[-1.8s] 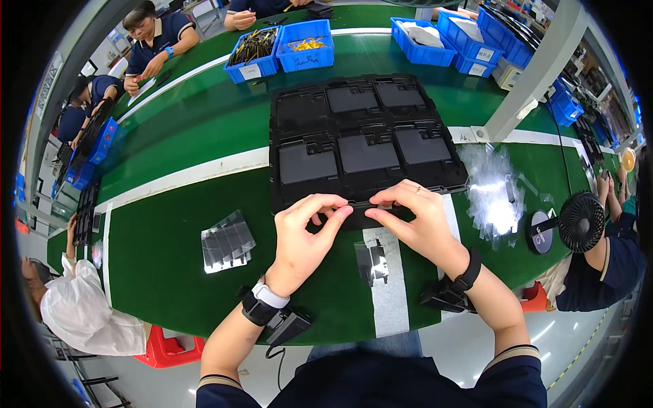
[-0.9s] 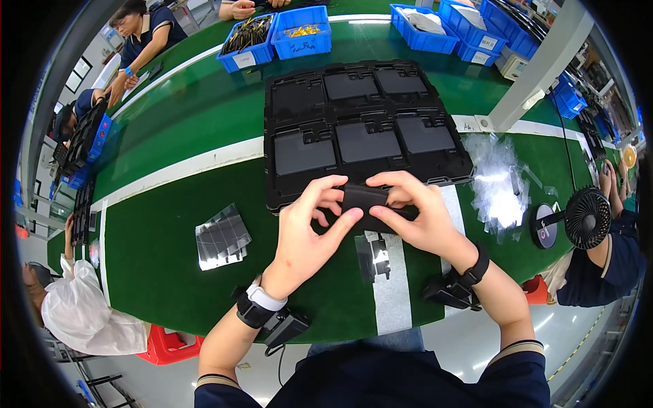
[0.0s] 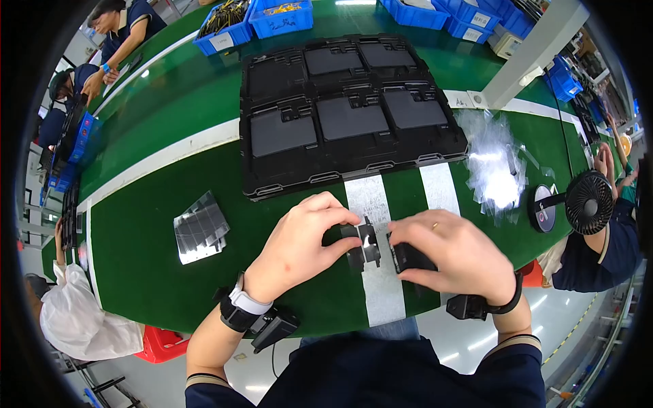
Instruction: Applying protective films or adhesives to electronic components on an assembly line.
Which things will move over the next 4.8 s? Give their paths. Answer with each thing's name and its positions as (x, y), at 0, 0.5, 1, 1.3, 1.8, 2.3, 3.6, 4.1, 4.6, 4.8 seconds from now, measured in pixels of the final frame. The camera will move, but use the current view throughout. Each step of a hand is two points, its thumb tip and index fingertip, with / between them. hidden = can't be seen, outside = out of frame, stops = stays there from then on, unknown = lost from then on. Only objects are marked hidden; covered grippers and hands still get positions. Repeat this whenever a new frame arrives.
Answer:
flat black rectangular component: (413, 255) (419, 269) (410, 270) (410, 271) (411, 252) (330, 198) (346, 212) (346, 207) (347, 212) (346, 217)
black adhesive strip with clear film: (361, 245) (365, 256) (366, 265) (367, 267) (367, 234) (342, 167) (358, 165) (364, 170) (367, 173) (358, 183)
left hand: (358, 242)/(359, 222) (356, 259)/(356, 239) (363, 269)/(363, 249) (364, 270)/(363, 250) (373, 266)/(355, 196) (330, 195)/(322, 179) (338, 207)/(335, 190) (333, 205)/(329, 197) (334, 213)/(334, 197) (333, 215)/(329, 210)
right hand: (407, 276)/(397, 241) (419, 309)/(406, 264) (409, 310)/(396, 266) (409, 310)/(396, 266) (402, 298)/(402, 241) (365, 193)/(359, 172) (362, 211)/(353, 198) (359, 210)/(360, 199) (363, 214)/(357, 197) (358, 224)/(352, 207)

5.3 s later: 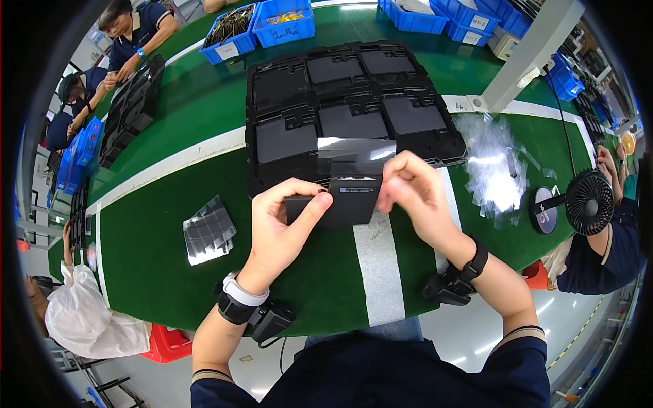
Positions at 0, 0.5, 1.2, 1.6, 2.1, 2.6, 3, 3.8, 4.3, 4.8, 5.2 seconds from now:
flat black rectangular component: (339, 204) (327, 200) (331, 212) (333, 211) (334, 228) (350, 197) (339, 178) (285, 82) (278, 80) stops
black adhesive strip with clear film: (355, 155) (344, 265) (344, 265) (344, 265) (344, 265) (344, 265) (344, 265) (344, 265) (344, 265) (355, 229) (353, 211)
left hand: (329, 200)/(329, 193) (316, 186)/(312, 188) (326, 197)/(323, 201) (331, 198)/(324, 199) (331, 203)/(325, 214) (333, 199)/(341, 190) (330, 190)/(338, 176) (364, 216)/(364, 214) (365, 234)/(358, 230) (354, 225)/(348, 209) (341, 209)/(337, 187)
right hand: (381, 184)/(376, 177) (367, 215)/(359, 182) (373, 218)/(357, 189) (365, 202)/(359, 197) (372, 234)/(360, 223) (363, 195)/(364, 196) (365, 198)/(363, 195) (308, 98)/(307, 87) (360, 235)/(366, 207) (353, 235)/(350, 212) (346, 217)/(334, 196)

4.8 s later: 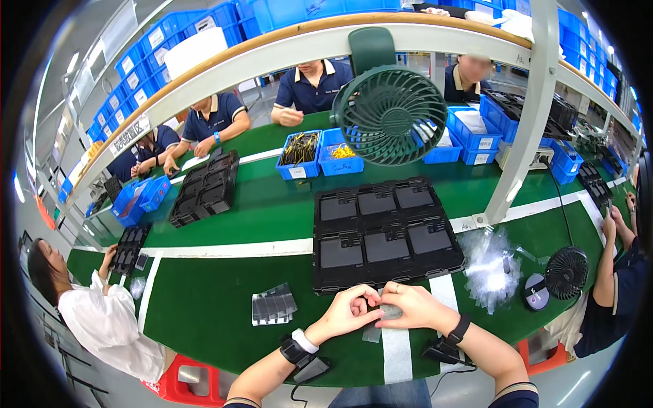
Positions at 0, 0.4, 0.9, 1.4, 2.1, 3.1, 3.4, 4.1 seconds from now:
black adhesive strip with clear film: (382, 314) (382, 302) (382, 302) (383, 314) (387, 327) stops
left hand: (382, 315)/(378, 304) (373, 304)/(372, 288) (364, 302)/(367, 295) (371, 310)/(373, 306) (353, 270)/(351, 258) (356, 278)/(355, 275) stops
right hand: (380, 323)/(380, 307) (376, 308)/(369, 294) (374, 299)/(377, 291) (418, 251)/(418, 250) (390, 266)/(392, 262) (388, 291)/(381, 275) stops

